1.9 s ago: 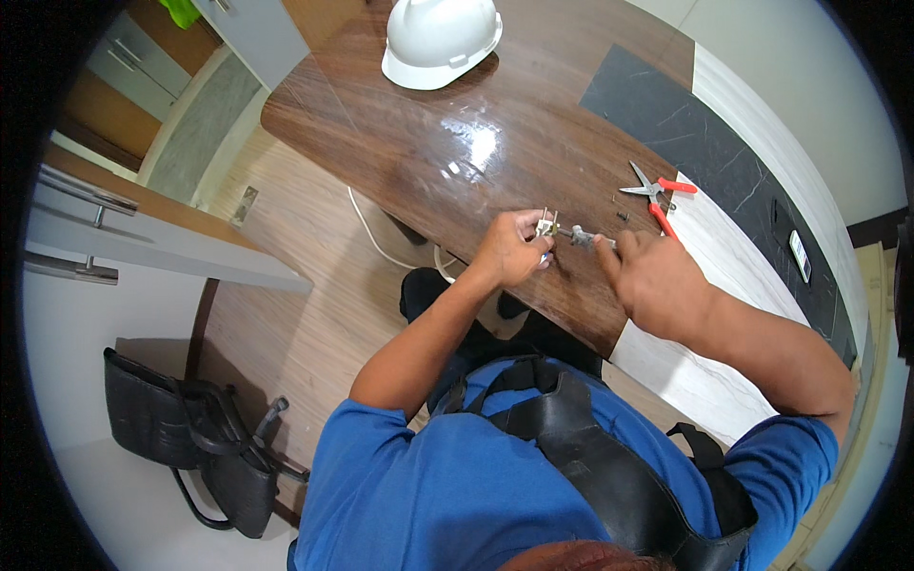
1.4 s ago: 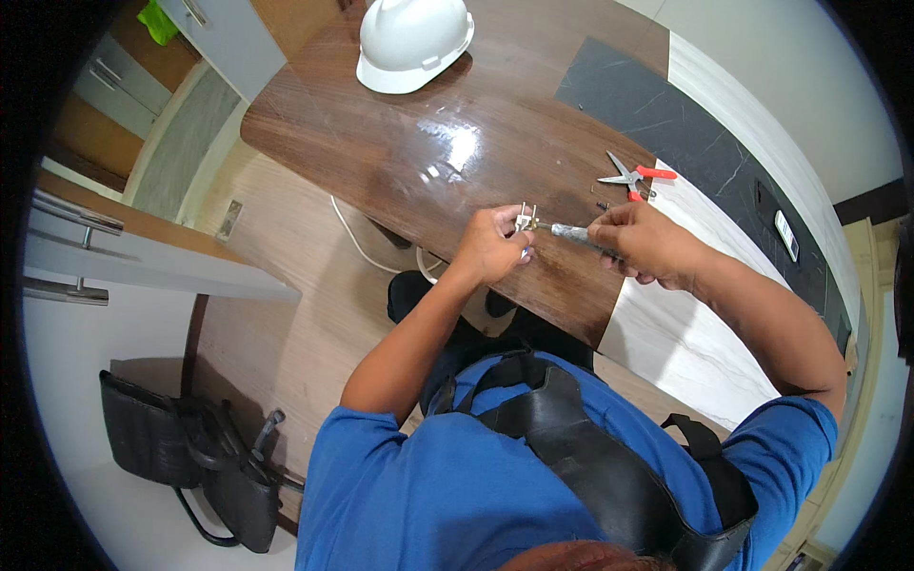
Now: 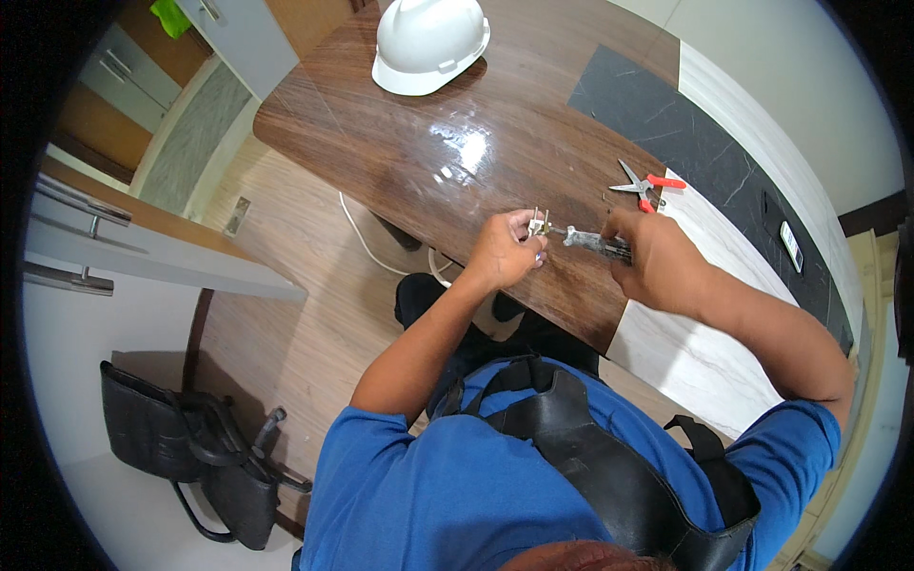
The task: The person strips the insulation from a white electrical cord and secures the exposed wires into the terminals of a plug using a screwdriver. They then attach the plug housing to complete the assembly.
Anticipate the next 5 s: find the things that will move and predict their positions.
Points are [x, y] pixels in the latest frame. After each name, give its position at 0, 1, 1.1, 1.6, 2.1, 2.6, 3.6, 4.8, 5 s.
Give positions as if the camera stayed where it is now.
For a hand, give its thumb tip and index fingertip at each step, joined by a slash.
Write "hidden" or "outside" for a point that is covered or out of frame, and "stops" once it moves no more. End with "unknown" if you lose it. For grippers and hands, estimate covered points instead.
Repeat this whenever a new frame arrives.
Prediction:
white plug insert with attached cord: [537, 227] [536, 227] [535, 226] [511, 183] [540, 182] [541, 184] [519, 185] stops
gray and black screwdriver: [590, 241] [590, 239] [598, 237] [599, 225] [605, 220] [630, 235] stops
left hand: [544, 241]/[549, 227] [543, 242]/[547, 222] [542, 240]/[543, 219] [496, 176]/[511, 165] [529, 168]/[538, 169] [525, 171]/[535, 165] [494, 179]/[500, 178] [502, 190]/[505, 187] [501, 193]/[505, 189]
right hand: [623, 274]/[619, 247] [604, 241]/[607, 249] [611, 240]/[615, 246] [612, 250]/[610, 221] [605, 238]/[612, 212] [543, 216]/[545, 202] [533, 208]/[538, 194] [541, 210]/[552, 201] [539, 211]/[548, 204]

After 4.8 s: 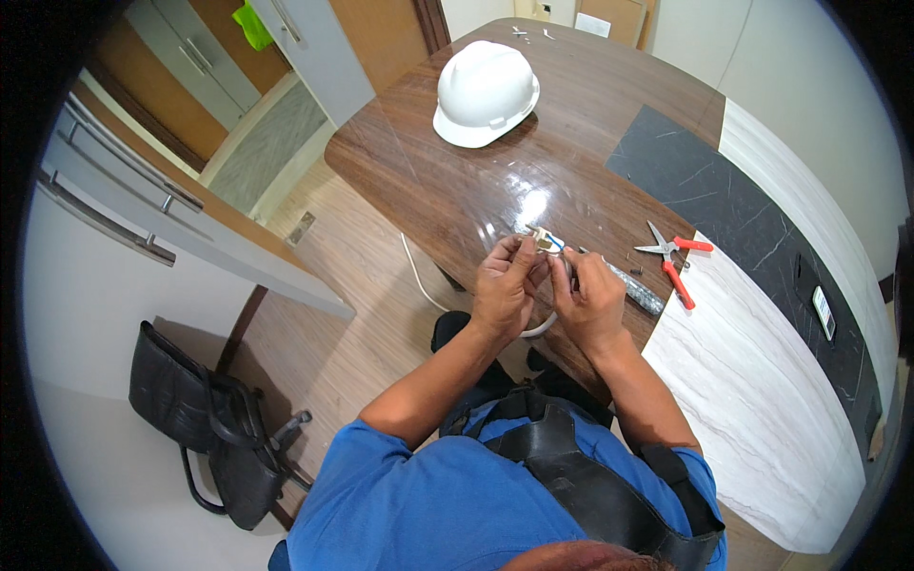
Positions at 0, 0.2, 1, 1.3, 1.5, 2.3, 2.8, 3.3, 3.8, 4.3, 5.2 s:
left hand: [524, 241]/[529, 238] [523, 243]/[529, 240] [537, 240]/[544, 224] [544, 245]/[544, 218] [550, 247]/[547, 220] [553, 253]/[547, 224] [550, 233]/[544, 210] [541, 230]/[542, 219] [539, 229]/[544, 227] [535, 235]/[543, 233] [539, 235]/[548, 235]

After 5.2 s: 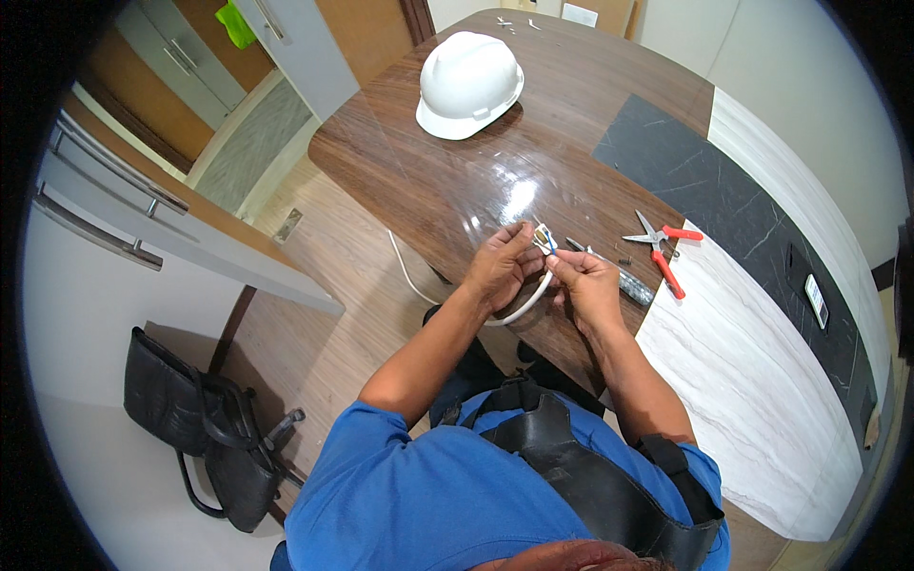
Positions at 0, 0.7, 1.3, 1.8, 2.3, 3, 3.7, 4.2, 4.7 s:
white plug insert with attached cord: [543, 237] [547, 244] [548, 246] [548, 248] [542, 252] [550, 261] stops
left hand: [525, 227]/[534, 226] [531, 230]/[540, 229] [530, 236]/[541, 232] [534, 240]/[546, 236] [538, 256]/[541, 235] [551, 271]/[536, 232] [539, 257]/[545, 239] [538, 253]/[544, 241] [536, 249]/[543, 241]
right hand: [551, 260]/[551, 255] [555, 250]/[558, 251] [549, 258]/[554, 251] [551, 254]/[553, 253] [561, 249]/[564, 230] [561, 248]/[556, 244] [561, 248]/[553, 245] stops

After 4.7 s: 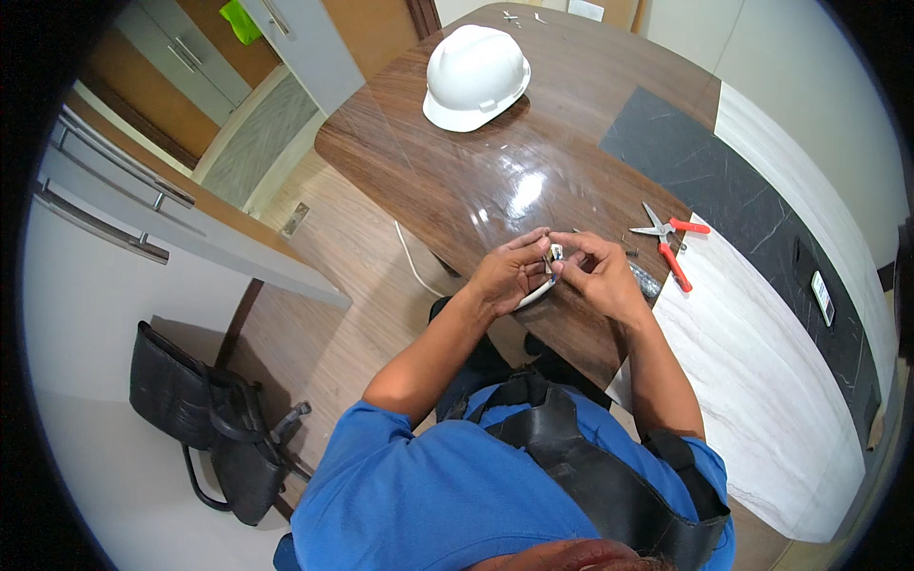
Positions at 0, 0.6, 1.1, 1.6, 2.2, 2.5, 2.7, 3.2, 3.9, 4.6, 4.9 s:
white plug insert with attached cord: [554, 254] [555, 253] [558, 253] [557, 252] [547, 248] [516, 220] stops
gray and black screwdriver: [643, 280] [643, 280] [643, 280] [643, 280] [643, 280] [602, 255] [606, 255] [547, 257] [535, 247] stops
left hand: [542, 240]/[549, 232] [551, 239]/[563, 239] [554, 242]/[559, 236] [551, 240]/[555, 234] [541, 231]/[546, 229] [504, 207]/[509, 210] [501, 204]/[501, 206] [494, 205]/[498, 206] [498, 206]/[498, 205] stops
right hand: [559, 265]/[554, 239] [563, 249]/[558, 241] [563, 253]/[560, 242] [558, 257]/[559, 244] [559, 246]/[562, 236] [610, 269]/[619, 247] [621, 272]/[625, 250] [574, 269]/[572, 250] [565, 273]/[560, 242] [566, 269]/[558, 239] [572, 278]/[560, 238]

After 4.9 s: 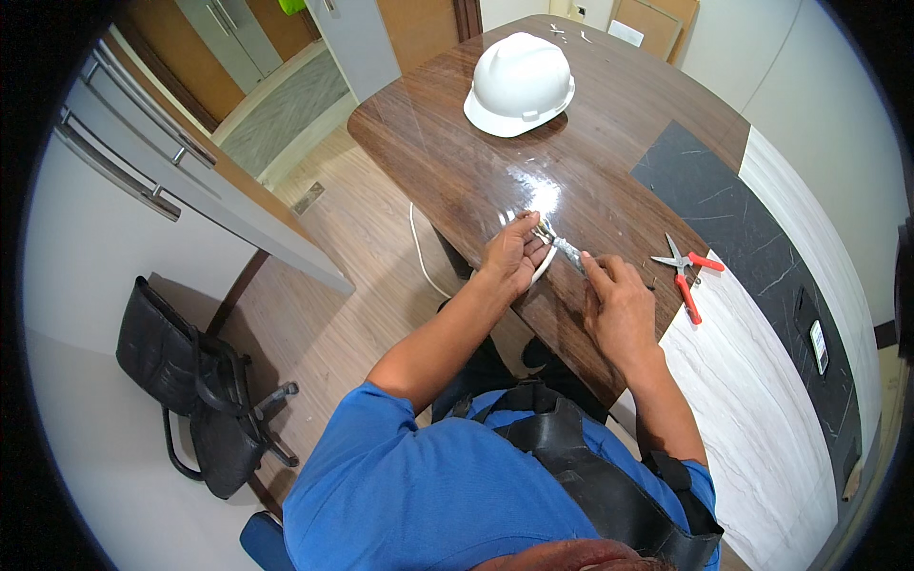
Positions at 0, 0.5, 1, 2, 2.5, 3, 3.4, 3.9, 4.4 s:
gray and black screwdriver: [571, 254] [572, 255] [579, 275] [575, 274] [574, 269] [574, 265] [571, 270] [573, 276] [575, 282]
right hand: [594, 296]/[589, 255] [599, 298]/[589, 261] [589, 294]/[590, 273] [586, 291]/[588, 275] [581, 301]/[581, 273] [589, 296]/[586, 275] [579, 291]/[583, 275] [583, 284]/[578, 276] [587, 279]/[570, 284]

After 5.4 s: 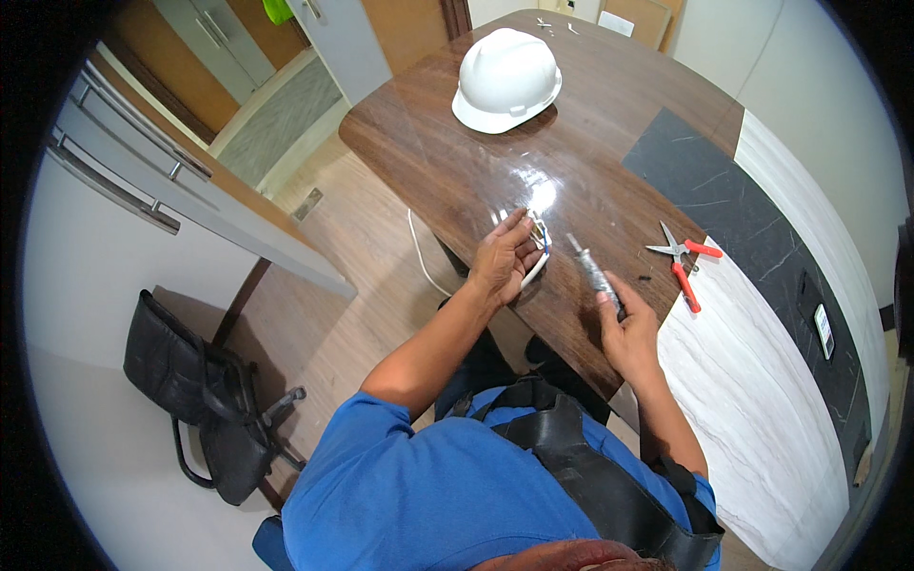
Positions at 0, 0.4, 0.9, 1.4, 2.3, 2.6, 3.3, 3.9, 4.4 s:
white plug insert with attached cord: [538, 230] [543, 237] [543, 239] [546, 245] [569, 271] [561, 257] [538, 220] [548, 221] [547, 221]
gray and black screwdriver: [596, 276] [618, 286] stops
left hand: [527, 221]/[529, 215] [531, 221]/[538, 219] [536, 224]/[540, 221] [540, 243]/[544, 229] [572, 290]/[565, 248] [548, 248]/[557, 240] [522, 203]/[534, 210] [532, 207]/[543, 211] [534, 208]/[544, 213]
right hand: [604, 296]/[608, 273] [627, 316]/[633, 288] [624, 314]/[631, 287] [623, 313]/[630, 286] [624, 312]/[631, 286] [624, 311]/[631, 285] [618, 310]/[632, 284] [624, 311]/[639, 286] [624, 312]/[640, 287]

